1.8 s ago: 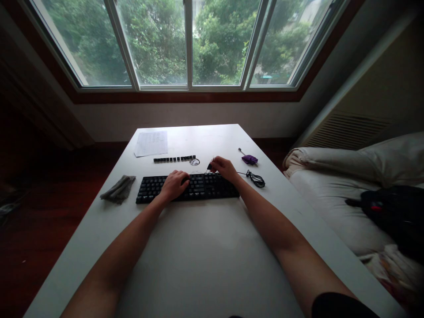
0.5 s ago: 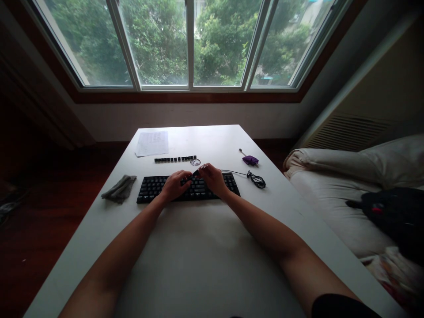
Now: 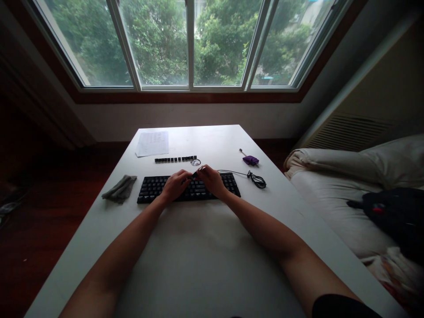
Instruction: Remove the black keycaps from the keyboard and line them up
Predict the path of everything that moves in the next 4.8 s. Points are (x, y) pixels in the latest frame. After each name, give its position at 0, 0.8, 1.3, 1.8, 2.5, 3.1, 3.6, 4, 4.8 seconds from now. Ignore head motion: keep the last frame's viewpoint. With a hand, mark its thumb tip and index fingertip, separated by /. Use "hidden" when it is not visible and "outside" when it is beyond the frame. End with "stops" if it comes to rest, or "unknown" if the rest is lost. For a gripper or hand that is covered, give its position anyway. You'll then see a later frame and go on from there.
wire keycap puller with black handle: (196, 173) (205, 170) (197, 172) (197, 177) (195, 175) (204, 158) (199, 154) (200, 154) (207, 152)
black keycap: (190, 177) (188, 175) (190, 177) (190, 177) (191, 177) (200, 160) stops
right hand: (199, 173)/(199, 175) (206, 168)/(206, 171) (199, 173)/(197, 174) (193, 181)/(193, 178) (194, 182)/(193, 177) (202, 161)/(203, 159) (199, 158)/(200, 156) (199, 158)/(200, 155) (207, 151)/(205, 154)

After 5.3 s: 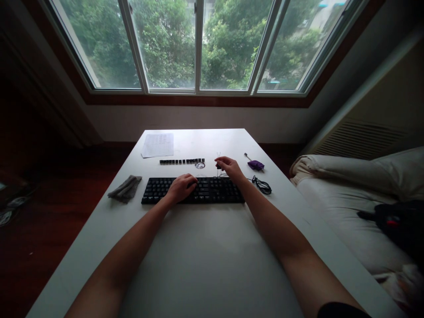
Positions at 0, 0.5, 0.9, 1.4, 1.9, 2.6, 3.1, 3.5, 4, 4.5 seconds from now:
wire keycap puller with black handle: (218, 165) (218, 165) (214, 169) (220, 169) (218, 167) (205, 174) (203, 176) (201, 177) (202, 177) hidden
black keycap: hidden hidden (214, 178) (214, 178) (211, 175) (198, 179) (196, 180) (194, 180) stops
right hand: (218, 162)/(215, 161) (218, 163)/(217, 162) (214, 168)/(212, 168) (224, 171)/(222, 169) (222, 167)/(223, 166) (207, 176)/(209, 174) (205, 178)/(206, 175) (203, 180)/(204, 177) (203, 181)/(204, 178) unknown

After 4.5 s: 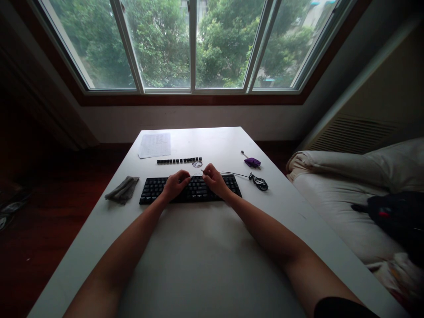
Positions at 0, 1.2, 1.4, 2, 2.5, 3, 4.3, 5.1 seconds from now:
wire keycap puller with black handle: hidden (199, 182) (200, 182) (213, 159) (208, 157) (208, 157) (210, 156) (218, 161)
black keycap: (189, 178) (192, 179) (193, 179) (207, 161) stops

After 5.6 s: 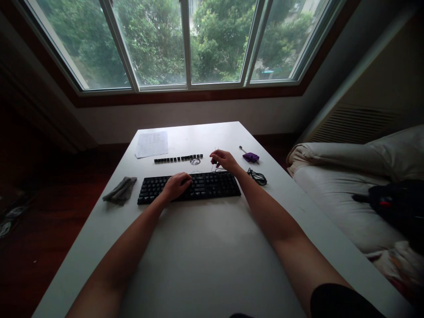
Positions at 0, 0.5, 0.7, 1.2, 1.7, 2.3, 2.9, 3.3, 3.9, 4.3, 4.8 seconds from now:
wire keycap puller with black handle: (214, 160) (213, 162) (214, 162) (215, 165) (217, 165) (214, 166) (221, 163) (218, 163) (201, 169) (201, 173) (200, 173)
black keycap: hidden hidden hidden (215, 174) (215, 174) (215, 174) (215, 174) (209, 171) (191, 175) stops
right hand: (212, 156)/(211, 157) (212, 160)/(211, 162) (211, 161)/(210, 162) (212, 166)/(211, 169) (214, 163)/(211, 168) (210, 162)/(208, 168) (220, 158)/(216, 165) (217, 156)/(212, 163) (199, 165)/(193, 172) (195, 170)/(195, 177) (194, 172)/(195, 179)

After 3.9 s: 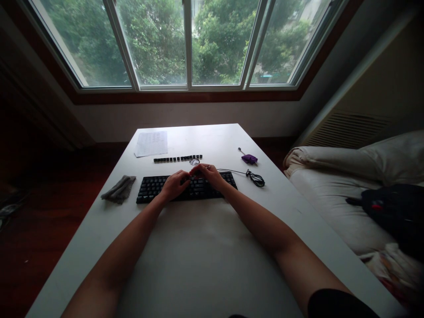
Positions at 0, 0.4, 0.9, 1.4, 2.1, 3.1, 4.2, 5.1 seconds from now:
wire keycap puller with black handle: (201, 169) (201, 173) (200, 173) (201, 170) (198, 177) (208, 162) (207, 154) (209, 155)
black keycap: (191, 175) (190, 176) (191, 176) (189, 176) (190, 177) (202, 162) (204, 156) (203, 156)
right hand: (199, 165)/(193, 172) (196, 170)/(194, 177) (194, 171)/(194, 179) (201, 165)/(199, 173) (193, 181)/(191, 176) (205, 165)/(204, 161) (205, 157)/(205, 154) (204, 157)/(207, 156)

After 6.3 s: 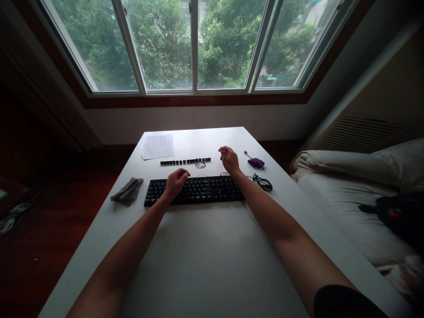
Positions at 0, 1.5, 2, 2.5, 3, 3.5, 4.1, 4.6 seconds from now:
wire keycap puller with black handle: (221, 156) (155, 172) (154, 174) (155, 178) (161, 181) (164, 180) (164, 180) (168, 179)
black keycap: hidden (157, 185) (157, 185) (157, 185) (157, 186) (157, 184) (157, 184) (153, 177)
left hand: (188, 174)/(190, 176) (159, 188)/(156, 178) (159, 188)/(156, 178) (159, 188)/(156, 179) (159, 188)/(157, 180) (157, 187)/(158, 181) (156, 186)/(159, 181) (155, 179)/(155, 173)
right hand: (223, 148)/(220, 152) (156, 172)/(154, 171) (154, 173)/(154, 172) (156, 178)/(157, 178) (164, 179)/(163, 179) (166, 180)/(166, 180) (166, 181)/(166, 181) (165, 184)/(164, 183)

